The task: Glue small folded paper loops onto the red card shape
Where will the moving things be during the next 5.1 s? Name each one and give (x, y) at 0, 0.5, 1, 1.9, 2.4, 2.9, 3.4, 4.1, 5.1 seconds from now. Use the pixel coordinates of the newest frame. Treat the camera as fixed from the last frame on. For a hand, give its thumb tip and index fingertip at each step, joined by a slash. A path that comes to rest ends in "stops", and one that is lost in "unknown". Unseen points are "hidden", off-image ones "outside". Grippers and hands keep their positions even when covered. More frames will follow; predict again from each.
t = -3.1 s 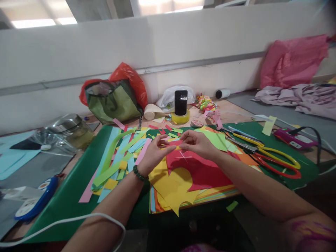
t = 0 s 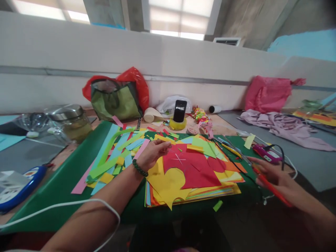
red-handled scissors: (258, 174) (210, 180) (208, 178) (203, 177) (204, 176) (203, 177) (242, 155) (236, 157) (239, 156)
left hand: (173, 142)/(170, 145) (177, 146)/(173, 149) (179, 150)/(177, 153) (178, 148)/(176, 152) (178, 149)/(176, 152) (180, 149)/(176, 153) (176, 148)/(169, 152) (179, 150)/(173, 149) (174, 147)/(167, 151)
right hand: (255, 178)/(243, 158) (219, 201)/(201, 171) unknown

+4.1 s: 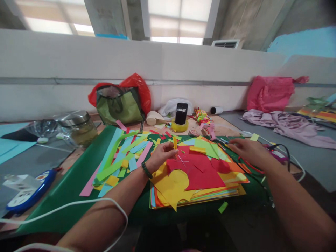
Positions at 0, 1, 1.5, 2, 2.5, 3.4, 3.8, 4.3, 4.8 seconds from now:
yellow paper strip: (175, 143) (172, 144) (170, 147) (166, 139) (155, 133) (153, 132) (152, 132) (153, 132) (157, 136)
left hand: (182, 151)/(176, 151) (177, 148)/(170, 153) (175, 148)/(168, 153) (168, 141)/(163, 144) (159, 135)/(155, 136) (156, 133)/(153, 138) (156, 134)/(152, 138) (157, 134)/(153, 139) (159, 136)/(155, 141)
right hand: (227, 143)/(227, 146) (173, 143)/(173, 138) (172, 143)/(172, 136) (177, 134)/(179, 130) (183, 134)/(181, 134) (181, 133)/(180, 132) (179, 134)/(177, 132) (175, 135)/(173, 135) (167, 144)/(168, 144)

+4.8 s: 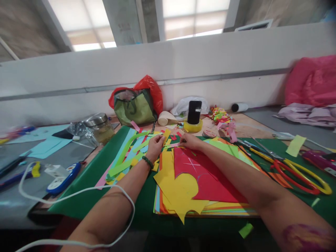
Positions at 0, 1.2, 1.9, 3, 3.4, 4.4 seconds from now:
left hand: (168, 136)/(165, 141) (161, 139)/(164, 135) (159, 136)/(161, 132) (143, 129)/(148, 129) (152, 130)/(154, 130) (146, 145)/(147, 147)
right hand: (178, 145)/(180, 144) (180, 141)/(177, 138) (196, 122)/(190, 121) (196, 123)/(191, 122) (192, 128)/(187, 130) (187, 136)/(184, 137)

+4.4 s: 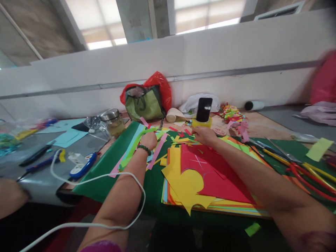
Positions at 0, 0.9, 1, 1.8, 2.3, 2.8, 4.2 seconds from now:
pink hot glue gun: (240, 130) (240, 130) (240, 130) (240, 130) (240, 130) (241, 126) (222, 162)
short light blue paper strip: hidden hidden (162, 127) (194, 153) (203, 165) (201, 166) (201, 168)
left hand: (155, 140)/(156, 142) (158, 131)/(158, 133) (168, 129)/(168, 132) (198, 152)/(197, 144) (200, 165)/(199, 166) (195, 165)/(198, 168) (196, 168)/(200, 168)
right hand: (196, 133)/(192, 135) (194, 130)/(190, 131) (191, 127)/(187, 128) (200, 146)/(197, 141) (288, 155)/(291, 160) (237, 130)/(240, 135) (219, 172)/(208, 166)

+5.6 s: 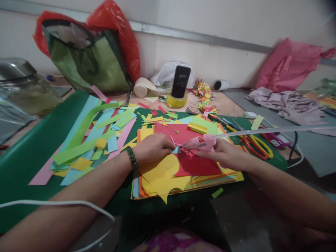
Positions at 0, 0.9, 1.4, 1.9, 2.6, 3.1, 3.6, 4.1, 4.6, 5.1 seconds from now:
pink hot glue gun: (202, 143) (240, 115) (239, 121) (239, 126) (238, 120) (243, 122) stops
short light blue paper strip: (176, 150) (174, 142) (172, 127) (173, 129) (171, 131) (174, 132) (169, 128) (174, 129) (175, 131) (179, 132)
left hand: (172, 151)/(175, 153) (170, 142)/(173, 141) (173, 131)/(168, 133) (174, 130)/(169, 135) (173, 132)/(169, 135) (176, 133)/(171, 133) (175, 129)/(167, 131) (173, 131)/(175, 136) (176, 133)/(177, 138) (178, 138)/(177, 140)
right hand: (195, 154)/(184, 150) (224, 117)/(220, 126) unknown

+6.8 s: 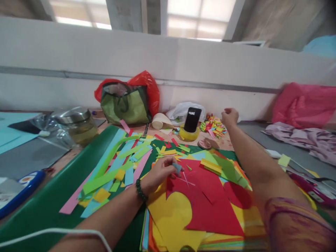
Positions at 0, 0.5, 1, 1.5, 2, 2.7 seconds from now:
short light blue paper strip: (177, 168) (176, 165) (169, 179) (169, 180) (169, 180) hidden
short green paper strip: hidden hidden hidden hidden (139, 138) (188, 190)
left hand: (177, 173)/(176, 168) (179, 171)/(177, 167) (143, 147)/(144, 146) (141, 153)/(141, 150) (141, 143)/(142, 142) (196, 199)/(185, 191)

